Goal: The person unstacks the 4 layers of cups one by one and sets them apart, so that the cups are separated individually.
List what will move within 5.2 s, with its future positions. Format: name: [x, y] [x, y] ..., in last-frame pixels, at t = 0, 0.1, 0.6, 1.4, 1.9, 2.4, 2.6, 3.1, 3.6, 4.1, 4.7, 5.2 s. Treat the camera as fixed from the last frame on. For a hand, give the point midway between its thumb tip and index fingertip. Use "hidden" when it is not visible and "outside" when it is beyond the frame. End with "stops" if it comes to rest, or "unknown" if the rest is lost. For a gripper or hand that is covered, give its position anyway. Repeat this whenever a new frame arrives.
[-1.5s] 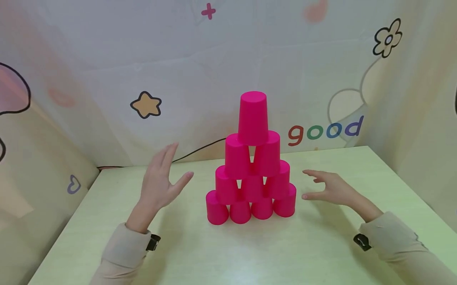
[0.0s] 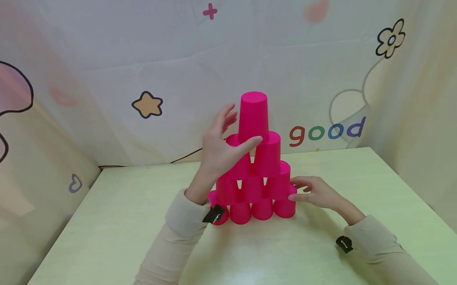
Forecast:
pink plastic cup: [253, 118] [253, 118] [254, 118] [234, 125] [202, 148] [183, 175] [179, 183] [172, 191] [170, 196] [164, 201] [164, 204] [164, 207]
left hand: [248, 122] [250, 121] [255, 121] [237, 130] [211, 150] [194, 174] [190, 180] [182, 188] [180, 192] [174, 197] stops

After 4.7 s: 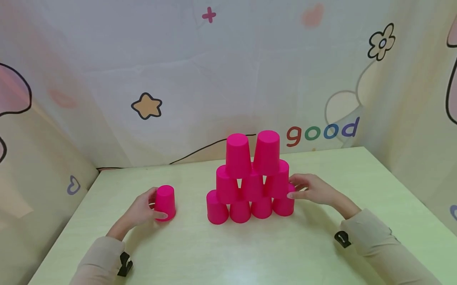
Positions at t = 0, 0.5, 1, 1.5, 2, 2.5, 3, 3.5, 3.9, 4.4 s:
left hand: [173, 198] [171, 198] [166, 183] [173, 175] [189, 170] [207, 161] [220, 152] [233, 149] [237, 149] [241, 151]

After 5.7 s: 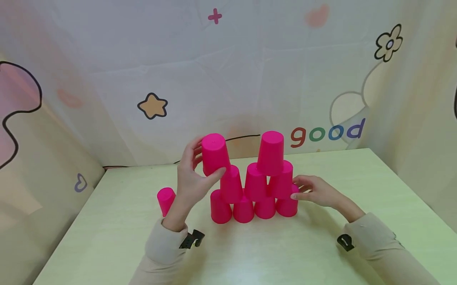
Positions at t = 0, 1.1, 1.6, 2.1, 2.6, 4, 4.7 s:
pink plastic cup: [216, 154] [169, 165] [147, 171] [134, 179] [137, 192] [149, 208] [152, 210]
left hand: [219, 152] [176, 161] [154, 165] [144, 173] [146, 183] [156, 198] [152, 183]

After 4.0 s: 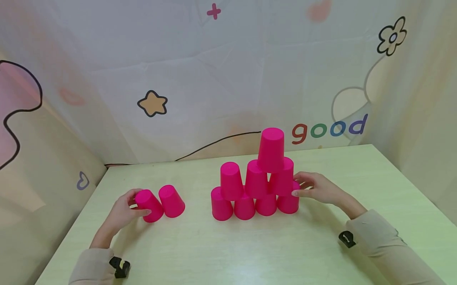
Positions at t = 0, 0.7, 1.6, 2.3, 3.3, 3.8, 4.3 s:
left hand: [157, 196] [152, 181] [176, 167] [211, 162] [254, 151] [265, 144] [274, 144]

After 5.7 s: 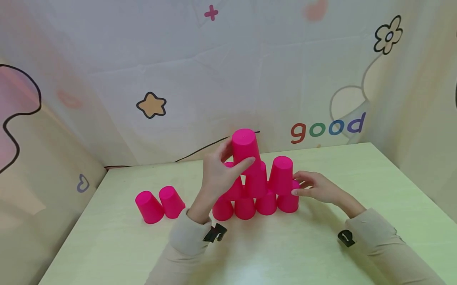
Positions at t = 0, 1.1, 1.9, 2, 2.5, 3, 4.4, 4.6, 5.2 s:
pink plastic cup: [246, 151] [202, 167] [183, 185] [179, 186] [160, 193] [137, 192] [123, 207] [126, 210] [128, 212]
left hand: [248, 147] [206, 163] [187, 179] [184, 180] [166, 187] [143, 186] [132, 199] [134, 202] [130, 197]

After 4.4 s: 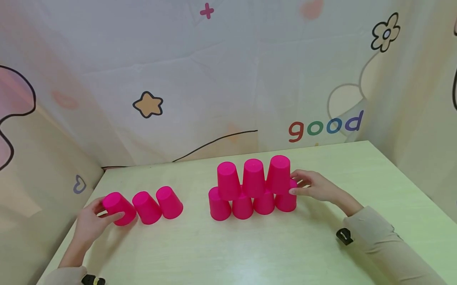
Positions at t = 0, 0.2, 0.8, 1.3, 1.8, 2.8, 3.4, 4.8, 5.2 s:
left hand: [129, 200] [131, 203] [127, 197] [125, 188] [145, 186] [186, 183] [209, 176] [232, 174] [229, 174]

